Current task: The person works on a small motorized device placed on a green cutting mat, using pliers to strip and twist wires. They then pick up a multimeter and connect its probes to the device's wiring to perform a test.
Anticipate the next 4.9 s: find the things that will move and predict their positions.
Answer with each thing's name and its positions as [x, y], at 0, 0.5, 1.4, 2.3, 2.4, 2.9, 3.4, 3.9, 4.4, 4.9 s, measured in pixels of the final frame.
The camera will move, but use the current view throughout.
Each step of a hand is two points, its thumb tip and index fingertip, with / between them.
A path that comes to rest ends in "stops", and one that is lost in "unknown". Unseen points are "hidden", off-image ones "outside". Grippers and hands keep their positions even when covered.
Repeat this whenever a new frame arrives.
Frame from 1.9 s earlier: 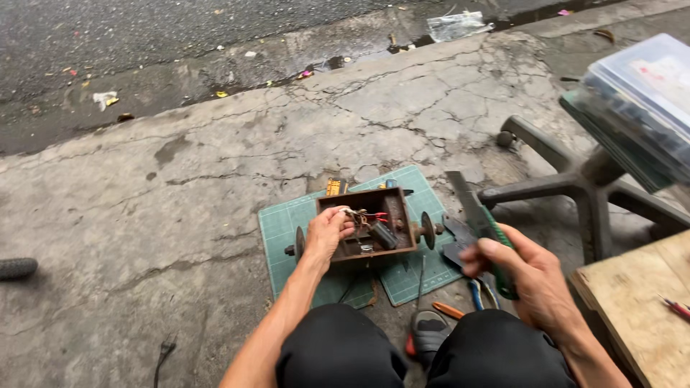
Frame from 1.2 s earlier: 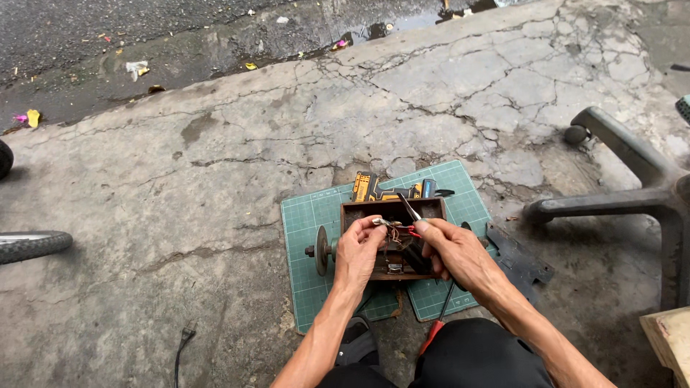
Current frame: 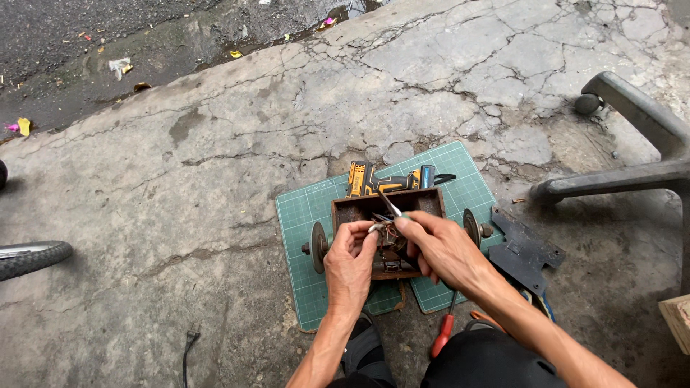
green utility knife: [406, 221] [415, 200] [420, 190] [412, 238] [415, 236] [414, 234] [413, 231] stops
scrap of whitish insulating tape: [376, 227] [392, 221] [392, 212] [388, 207] [387, 207] [384, 207] [383, 204] stops
left hand: [375, 233]/[371, 222] [380, 235]/[380, 204] [390, 227]/[392, 218] [381, 219]/[389, 215] [384, 219]/[390, 215] [379, 220]/[384, 213] stops
right hand: [396, 223]/[392, 234] [397, 217]/[399, 217] [399, 209]/[402, 199] [402, 238]/[393, 214] [404, 235]/[393, 207] [400, 231]/[386, 204] [400, 229]/[386, 203] stops

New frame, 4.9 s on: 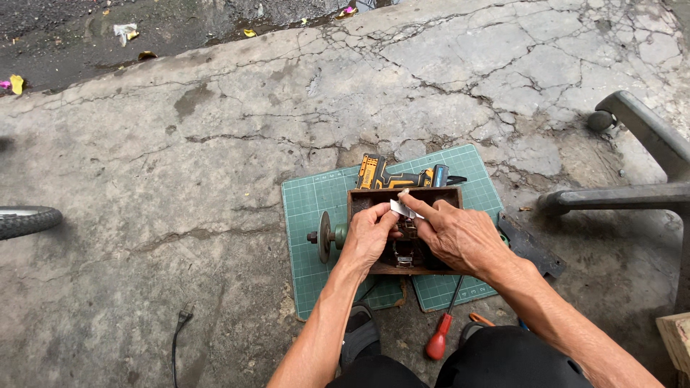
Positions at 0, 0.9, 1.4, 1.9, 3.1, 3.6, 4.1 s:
green utility knife: [433, 223] [434, 221] [435, 222] [431, 217] [439, 222] [449, 225] [452, 227]
right hand: [421, 220]/[405, 196] [418, 216]/[404, 199] [414, 216]/[405, 205] [417, 205]/[406, 198] [421, 212]/[410, 197] [430, 200]/[419, 192] [439, 202]/[428, 192]

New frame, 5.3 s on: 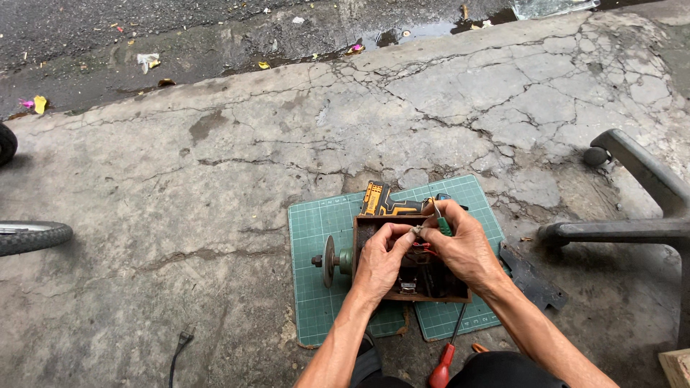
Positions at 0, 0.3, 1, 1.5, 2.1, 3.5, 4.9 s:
green utility knife: [443, 224] [447, 219] [439, 230] [437, 236] [447, 217] [448, 246] [451, 244]
left hand: [413, 234]/[415, 229] [414, 240]/[414, 230] [419, 240]/[418, 236] [418, 241]/[416, 242] [417, 239]/[416, 234] [415, 238]/[416, 234] [419, 239]/[418, 241]
right hand: [425, 232]/[425, 211] [424, 227]/[430, 211] [433, 239]/[418, 220] [438, 237]/[431, 236] [423, 218]/[424, 214] [423, 239]/[423, 238] [426, 238]/[424, 235]

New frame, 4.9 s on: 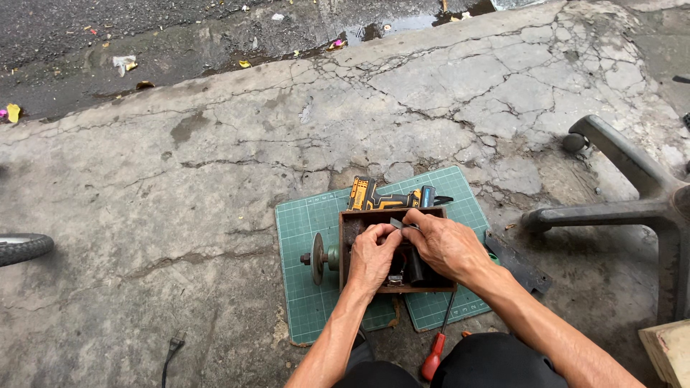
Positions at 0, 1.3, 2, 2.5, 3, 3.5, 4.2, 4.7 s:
green utility knife: [433, 236] [422, 212] [417, 218] [409, 224] [430, 271] [415, 311] [405, 296] [403, 288]
scrap of whitish insulating tape: hidden [407, 216] [394, 219] [391, 216] [392, 230] [386, 251] [387, 260] [389, 258]
bundle of thin electrical wires: [405, 239] [412, 235] [397, 236] [389, 228] [407, 242] stops
left hand: [403, 233]/[403, 234] [407, 231]/[408, 227] [389, 218]/[392, 218] [387, 223]/[392, 223] [400, 231]/[392, 230] [381, 251]/[385, 249] [382, 262]/[387, 266] [386, 261]/[393, 263]
right hand: [409, 231]/[407, 228] [408, 214]/[410, 218] [400, 223]/[395, 221] [393, 227]/[393, 223] [410, 260]/[417, 244] [415, 281]/[392, 277] [395, 286]/[395, 256] [398, 272]/[392, 251]

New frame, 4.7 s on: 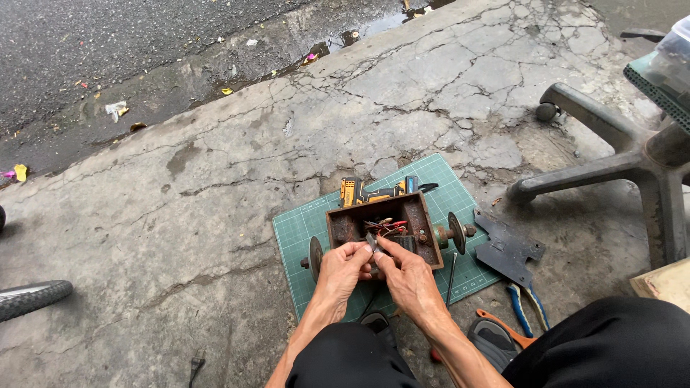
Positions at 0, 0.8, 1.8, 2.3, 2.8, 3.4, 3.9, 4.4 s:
green utility knife: [388, 269] [403, 283] [400, 285] [405, 282] [405, 288] [397, 286] [392, 273] [400, 244]
right hand: [380, 255]/[375, 237] [389, 249]/[376, 242] [384, 255]/[375, 239] [390, 252]/[377, 239] [388, 258]/[377, 239] [381, 262]/[378, 235] [381, 259]/[376, 238] [392, 237]/[387, 227]

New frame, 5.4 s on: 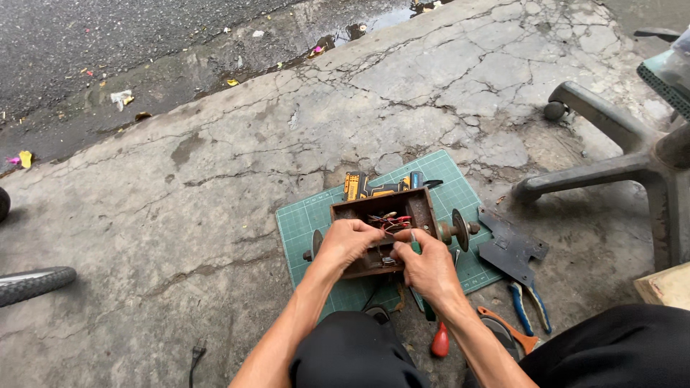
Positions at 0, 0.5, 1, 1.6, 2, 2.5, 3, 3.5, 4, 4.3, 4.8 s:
green utility knife: [418, 262] [399, 251] [397, 246] [404, 246] [405, 243] [407, 242] [414, 234] [417, 205] [421, 211] [419, 211] [405, 219]
scrap of whitish insulating tape: [387, 234] [366, 244] [375, 245] [376, 240] [344, 182] [243, 228] stops
bundle of thin electrical wires: [390, 225] [383, 228] [378, 228] [383, 229] [382, 226] [376, 225] [383, 221] [394, 218] [391, 219] [392, 218] [380, 220]
left hand: [382, 238]/[378, 237] [373, 234]/[373, 240] [368, 245]/[373, 248] [376, 260]/[377, 220] [346, 190]/[356, 190] [373, 233]/[362, 209] [377, 211]/[381, 212] [387, 213]/[390, 211] [382, 219]/[387, 215] [386, 217]/[389, 209] [378, 216]/[378, 208]
right hand: [395, 246]/[391, 237] [383, 243]/[378, 221] [382, 237]/[379, 234] [383, 237]/[380, 239] [379, 233]/[377, 231] [383, 226]/[382, 227] [392, 217]/[387, 221] [395, 202]/[396, 206] [396, 205]/[395, 212] [396, 204]/[393, 209] [383, 221]/[381, 213]

